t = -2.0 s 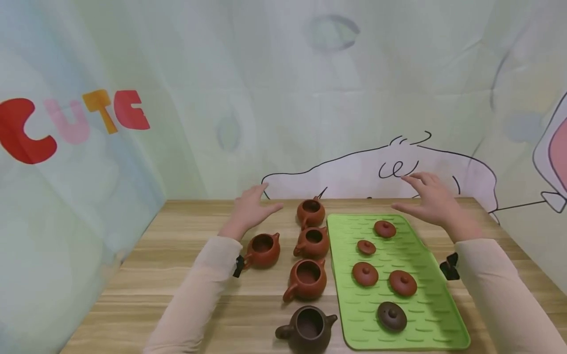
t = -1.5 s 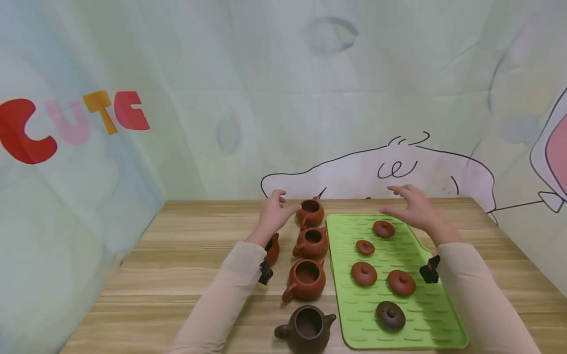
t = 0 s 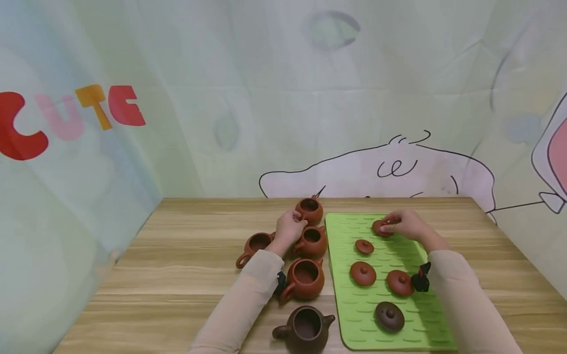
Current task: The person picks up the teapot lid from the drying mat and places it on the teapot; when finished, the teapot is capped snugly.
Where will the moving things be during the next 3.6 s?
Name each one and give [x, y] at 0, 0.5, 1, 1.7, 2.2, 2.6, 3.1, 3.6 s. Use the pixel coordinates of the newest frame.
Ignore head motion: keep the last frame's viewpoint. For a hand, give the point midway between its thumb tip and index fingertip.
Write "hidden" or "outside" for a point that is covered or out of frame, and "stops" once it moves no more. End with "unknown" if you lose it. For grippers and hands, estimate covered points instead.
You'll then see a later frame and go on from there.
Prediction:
red clay teapot lid: [383, 228] [382, 228] [379, 216] [339, 201] [314, 196] [309, 201] [308, 205] [308, 206]
right hand: [369, 225] [371, 225] [366, 213] [329, 197] [305, 195] [300, 197] [299, 201] [298, 202]

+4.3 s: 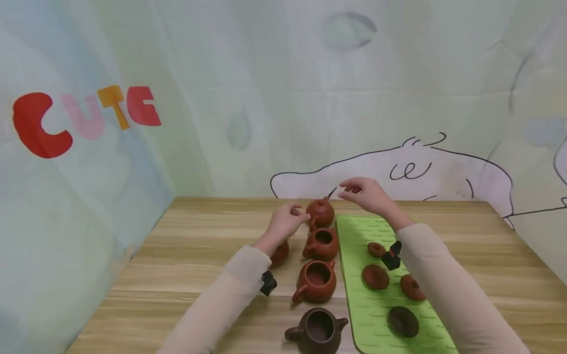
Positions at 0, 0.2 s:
left hand: [294, 209] [283, 208]
right hand: [328, 190] [343, 193]

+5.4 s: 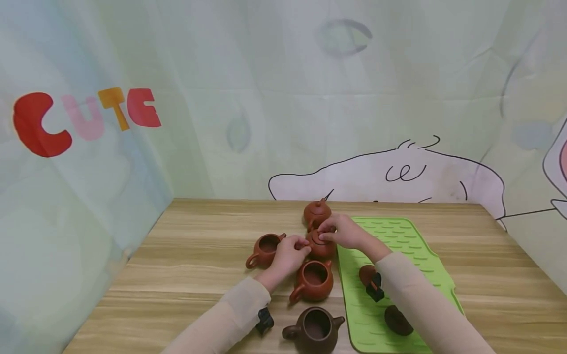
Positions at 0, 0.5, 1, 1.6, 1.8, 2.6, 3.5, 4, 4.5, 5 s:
red clay teapot lid: [368, 274] [368, 274] [368, 274] [368, 274] [368, 274] [371, 276] [370, 276] [369, 264] [352, 245] [320, 234]
left hand: [299, 245] [297, 241] [271, 223] [244, 230] [241, 236] [245, 251] [245, 255] stops
right hand: [308, 233] [311, 230] [335, 221] [353, 244] [355, 253] [357, 269] [357, 271] [356, 261] [340, 243] [308, 232]

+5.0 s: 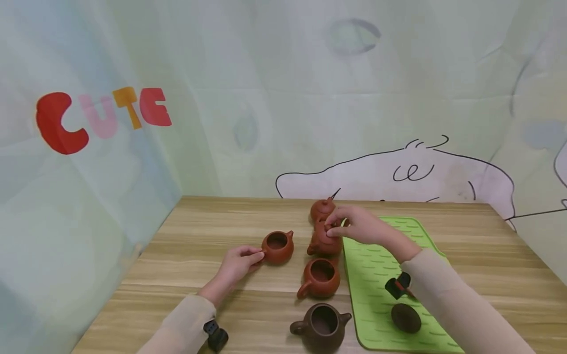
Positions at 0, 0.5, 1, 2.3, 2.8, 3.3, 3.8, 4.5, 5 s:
red clay teapot lid: [328, 232] [298, 229] [280, 232] [278, 241] stops
left hand: [253, 253] [254, 253] [254, 254] [255, 253] [255, 253] [251, 243] [270, 248] [290, 273] [296, 280]
right hand: [316, 230] [289, 227] [270, 229] [266, 237] [265, 237] [287, 228] [344, 236] [402, 264] [404, 274]

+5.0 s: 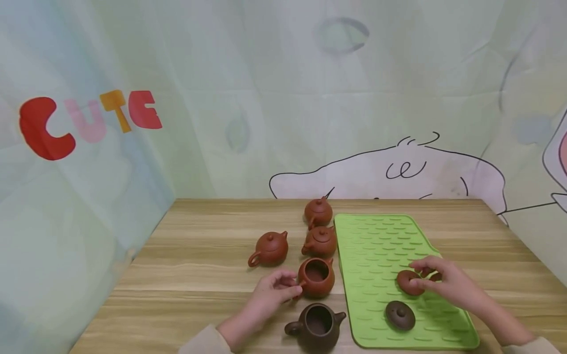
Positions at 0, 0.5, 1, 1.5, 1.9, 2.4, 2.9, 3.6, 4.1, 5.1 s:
red clay teapot lid: [410, 282] [410, 282] [410, 282] [409, 277] [397, 265] [370, 253] [347, 253] [322, 263] [317, 268] [316, 270]
right hand: [398, 272] [396, 277] [395, 278] [394, 272] [383, 262] [357, 251] [333, 250] [309, 260] [305, 265] [303, 268]

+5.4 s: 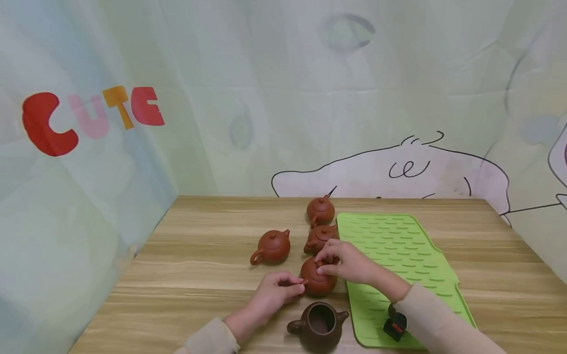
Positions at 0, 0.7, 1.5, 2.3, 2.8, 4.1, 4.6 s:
dark brown teapot lid: [393, 310] [393, 310] [393, 310] [404, 314] [403, 315] [383, 295] [354, 299]
left hand: [295, 284] [291, 280] [288, 300] [291, 321] stops
right hand: [305, 266] [328, 258] [378, 288] [386, 305] [387, 309] [367, 293] [338, 297]

